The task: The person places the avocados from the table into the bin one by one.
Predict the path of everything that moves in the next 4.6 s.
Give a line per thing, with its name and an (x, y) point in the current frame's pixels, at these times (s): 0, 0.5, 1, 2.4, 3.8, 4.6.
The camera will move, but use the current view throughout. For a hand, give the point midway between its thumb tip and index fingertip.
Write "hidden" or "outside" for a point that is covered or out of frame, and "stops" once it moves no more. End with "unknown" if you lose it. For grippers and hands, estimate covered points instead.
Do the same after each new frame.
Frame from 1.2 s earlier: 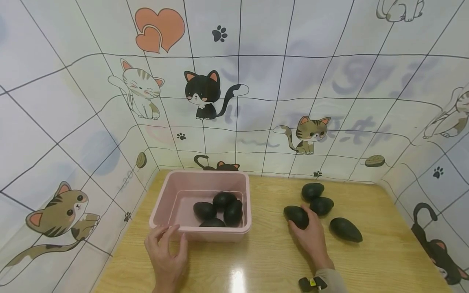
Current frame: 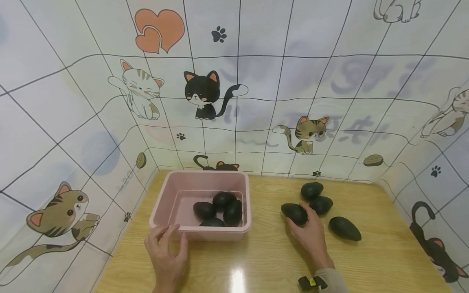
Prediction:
dark green avocado: (295, 213) (293, 209) (289, 206) (268, 201) (241, 205) (227, 222)
right hand: (297, 211) (295, 208) (291, 205) (270, 200) (243, 205) (235, 207)

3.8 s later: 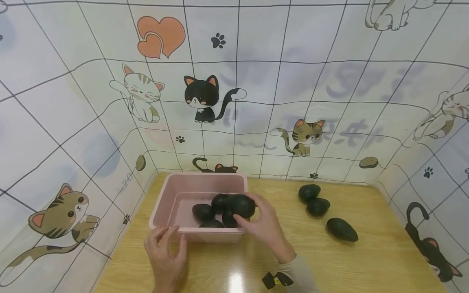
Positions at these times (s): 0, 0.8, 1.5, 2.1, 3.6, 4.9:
dark green avocado: (240, 206) (226, 223) stops
right hand: (241, 205) (233, 208) (241, 207) (249, 207) (276, 216) (299, 219)

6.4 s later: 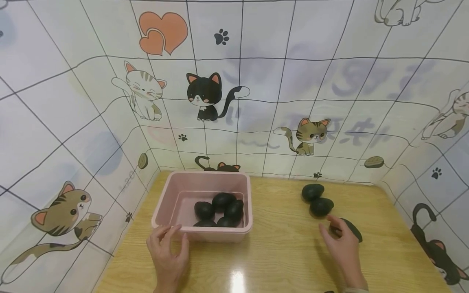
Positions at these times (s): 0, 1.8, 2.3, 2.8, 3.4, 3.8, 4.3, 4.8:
long dark green avocado: (347, 230) hidden (344, 230) (343, 230) (343, 227) (341, 225) (338, 223) (331, 221)

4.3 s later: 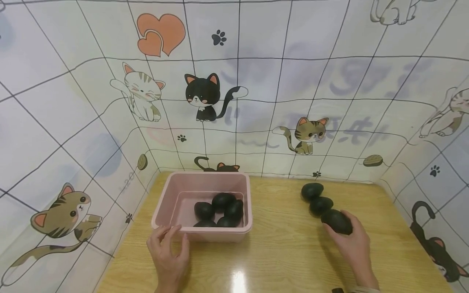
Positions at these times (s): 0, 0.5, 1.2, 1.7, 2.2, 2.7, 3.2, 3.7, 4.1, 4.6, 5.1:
long dark green avocado: (337, 221) (330, 220) (319, 217) (309, 214) (302, 212) (291, 211) (285, 209) (278, 209) (273, 208) (265, 207) (253, 205)
right hand: (336, 217) (329, 216) (318, 212) (309, 210) (300, 208) (291, 208) (283, 206) (276, 206) (271, 205) (262, 204) (251, 202)

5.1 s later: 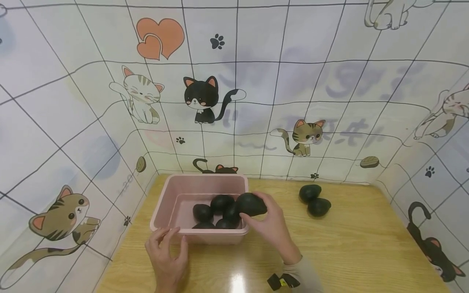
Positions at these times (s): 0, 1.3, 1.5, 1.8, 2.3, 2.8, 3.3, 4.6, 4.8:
long dark green avocado: (251, 204) (235, 203) (227, 206) (214, 213) stops
right hand: (249, 204) (229, 198) (233, 198) (239, 199) (249, 201) (252, 202) (257, 205) (271, 211) (274, 211)

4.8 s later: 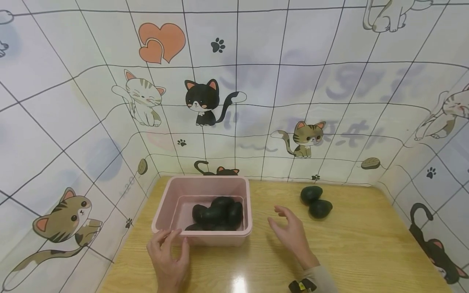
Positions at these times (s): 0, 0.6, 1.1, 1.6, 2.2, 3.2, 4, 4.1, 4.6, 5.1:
right hand: (275, 213) (282, 214) (290, 213) (299, 213) (308, 214) (326, 211) (326, 208) (325, 207) (321, 205) (321, 206)

